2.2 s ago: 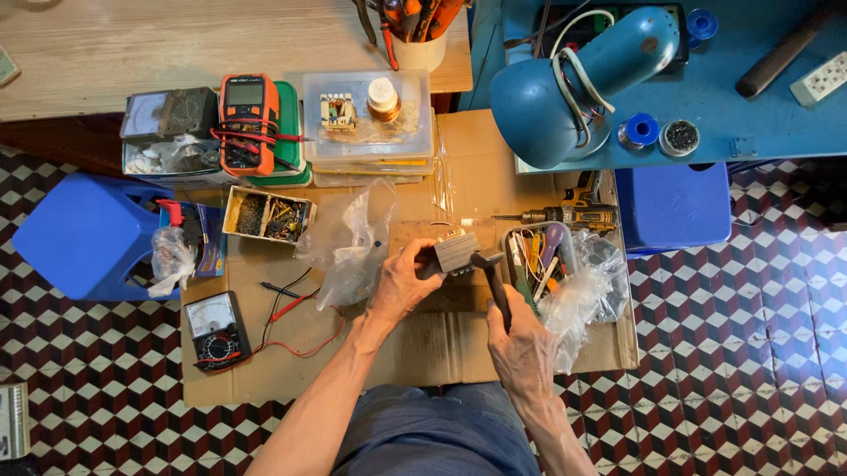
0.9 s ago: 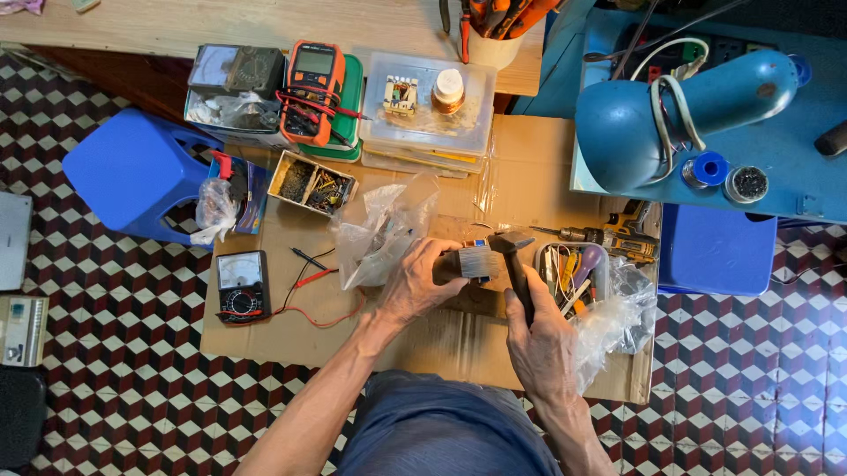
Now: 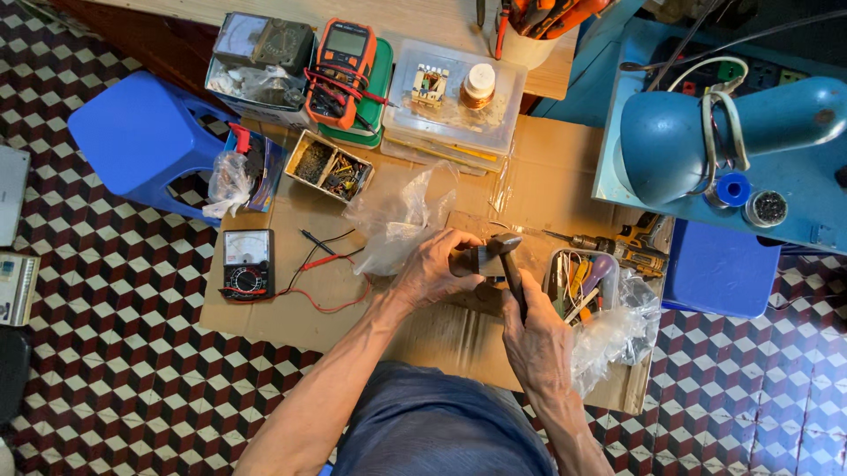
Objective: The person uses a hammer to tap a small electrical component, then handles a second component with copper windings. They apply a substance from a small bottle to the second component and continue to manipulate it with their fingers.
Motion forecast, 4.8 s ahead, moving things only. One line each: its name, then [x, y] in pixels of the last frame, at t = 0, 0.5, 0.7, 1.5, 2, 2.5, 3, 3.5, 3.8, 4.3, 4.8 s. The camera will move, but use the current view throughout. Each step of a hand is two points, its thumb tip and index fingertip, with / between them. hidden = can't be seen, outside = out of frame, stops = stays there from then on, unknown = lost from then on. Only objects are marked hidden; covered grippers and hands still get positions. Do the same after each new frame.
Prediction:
hammer with dark wooden handle: [513, 278] [500, 293] [496, 305] [530, 310] [528, 284] [533, 301] [516, 303] [491, 293] [516, 285] [529, 310] [572, 355]
right hand: [507, 298]/[515, 272] [496, 314]/[504, 287] [493, 327]/[502, 299] [524, 332]/[534, 308] [522, 302]/[532, 281] [524, 317]/[535, 298] [512, 323]/[521, 301] [489, 314]/[497, 291] [509, 307]/[521, 286] [523, 328]/[534, 308] [562, 370]/[572, 358]

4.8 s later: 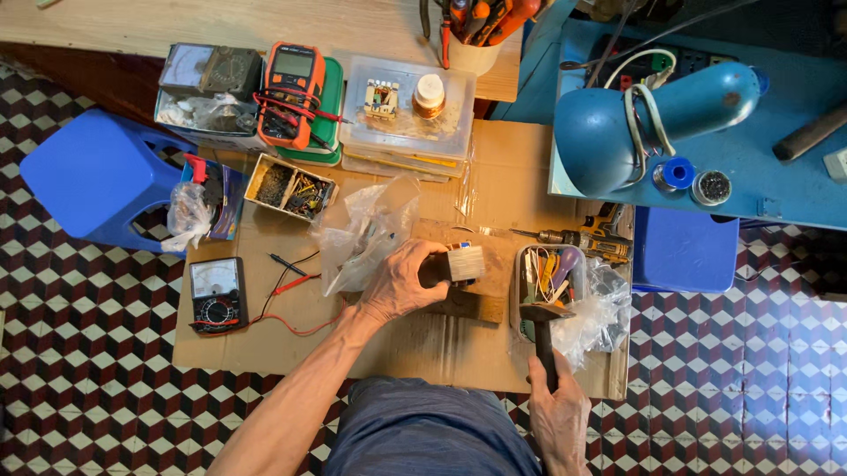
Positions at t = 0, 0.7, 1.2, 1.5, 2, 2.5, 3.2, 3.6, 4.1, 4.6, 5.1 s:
hammer with dark wooden handle: [544, 344] [521, 296] [506, 272] [498, 269] [475, 272] [467, 285] [500, 298] [503, 277] [537, 302] [536, 296] [544, 289]
right hand: [535, 359]/[545, 347] [513, 317]/[523, 293] [498, 293]/[503, 272] [489, 292]/[497, 274] [469, 292]/[477, 270] [460, 306]/[469, 283] [488, 319]/[499, 297] [490, 294]/[501, 275] [526, 314]/[536, 297] [517, 303]/[529, 277] [474, 292]/[477, 249]

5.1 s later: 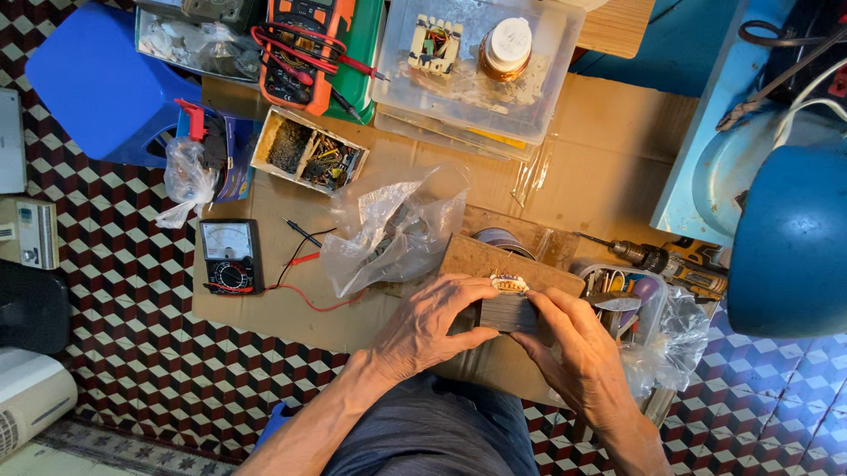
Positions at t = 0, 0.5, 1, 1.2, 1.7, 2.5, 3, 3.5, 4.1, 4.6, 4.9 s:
small transformer with grey laminated core and copper windings: [508, 308] [506, 307] [509, 307] [511, 306] [511, 304] [519, 339] [521, 348] [513, 340] [517, 333] [508, 323] [489, 314]
left hand: [492, 334]/[491, 289] [491, 332]/[490, 294] [489, 341]/[465, 265] [487, 336]/[474, 265] [481, 325]/[487, 280] [490, 386]/[504, 306] [496, 386]/[510, 305] [483, 346]/[511, 305] [496, 381]/[502, 284] [513, 376]/[493, 292] [502, 353]/[471, 293]
right hand: [519, 342]/[535, 292] [518, 340]/[533, 295] [513, 338]/[545, 289] [515, 336]/[554, 285] [521, 330]/[562, 283] [513, 378]/[576, 310] [509, 386]/[568, 321] [502, 377]/[556, 311] [514, 376]/[562, 301] [536, 356]/[553, 309] [530, 341]/[527, 318]

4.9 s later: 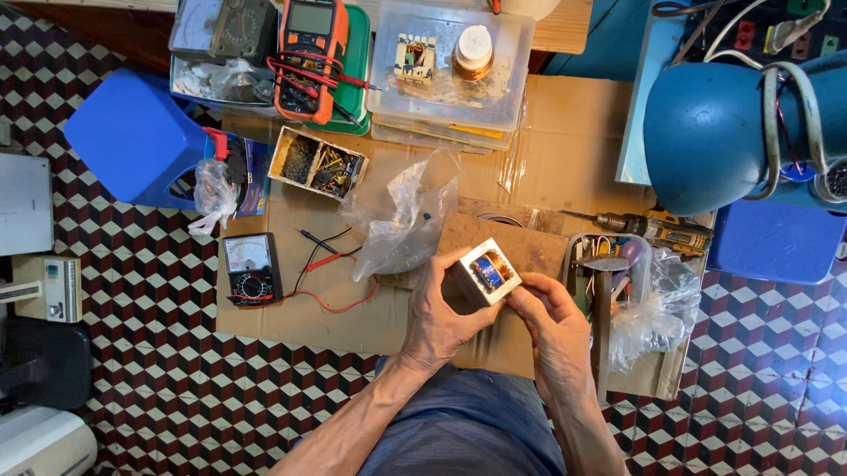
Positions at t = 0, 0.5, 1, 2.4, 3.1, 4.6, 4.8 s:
hammer with dark wooden handle: [602, 300] [602, 300] [604, 288] [534, 263] [535, 266] [616, 306] [620, 306]
small transformer with grey laminated core and copper windings: [484, 274] [493, 278] [496, 262] [499, 256] [498, 257] [499, 264] [505, 274]
left hand: [500, 303]/[465, 253] [500, 309]/[474, 255] [502, 288]/[490, 229] [514, 287]/[501, 223] [511, 288]/[499, 223] [507, 290]/[496, 233] [510, 306]/[497, 245]
right hand: [524, 294]/[521, 278] [523, 294]/[519, 281] [587, 297]/[593, 292] [531, 284]/[544, 253] [530, 287]/[544, 256] [609, 322]/[628, 303] [606, 317]/[628, 301]

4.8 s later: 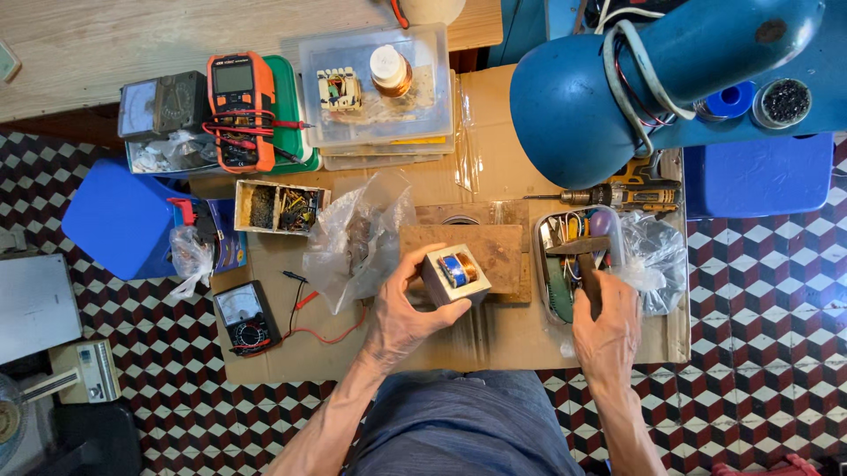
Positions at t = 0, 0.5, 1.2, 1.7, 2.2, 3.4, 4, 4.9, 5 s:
small transformer with grey laminated core and copper windings: [455, 275] [461, 299] [456, 282] [469, 283] [455, 309] [455, 311] [462, 307] [454, 326] [456, 320]
left hand: [464, 306]/[444, 248] [453, 324]/[458, 265] [473, 314]/[432, 253] [465, 332]/[411, 256] [447, 267]/[476, 281] [453, 296]/[467, 285] [471, 309]/[468, 282] [452, 319]/[471, 295] [462, 321]/[470, 288]
right hand: [579, 293]/[596, 272] [471, 352]/[488, 290] [494, 299]/[477, 300] [504, 298]/[499, 265] [483, 322]/[492, 259] [488, 322]/[484, 286] [501, 315]/[492, 292] [488, 332]/[479, 295] [490, 330]/[481, 290]

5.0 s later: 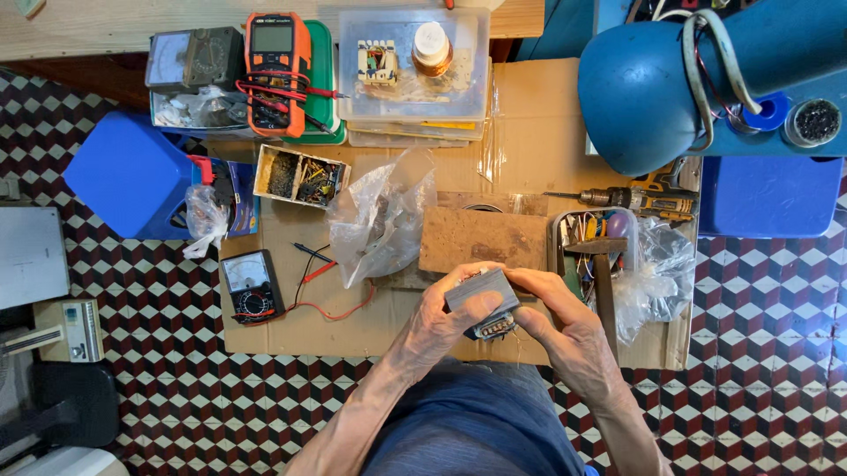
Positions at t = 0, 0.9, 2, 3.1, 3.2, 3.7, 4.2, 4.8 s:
small transformer with grey laminated core and copper windings: [483, 301] [490, 247] [470, 216] [286, 296] [312, 295] [482, 253] [482, 248] [462, 230]
left hand: [493, 301]/[498, 273] [425, 230]/[415, 198] [486, 241]/[461, 197] [315, 305]/[269, 286] [342, 317]/[295, 283] [482, 276]/[483, 223] [436, 282]/[397, 218] [364, 296]/[328, 261]
right hand: [517, 314]/[510, 275] [480, 277]/[522, 211] [572, 319]/[622, 289] [518, 322]/[526, 293] [506, 333]/[514, 305] [535, 363]/[549, 337] [534, 326]/[542, 298] [461, 255]/[462, 185]

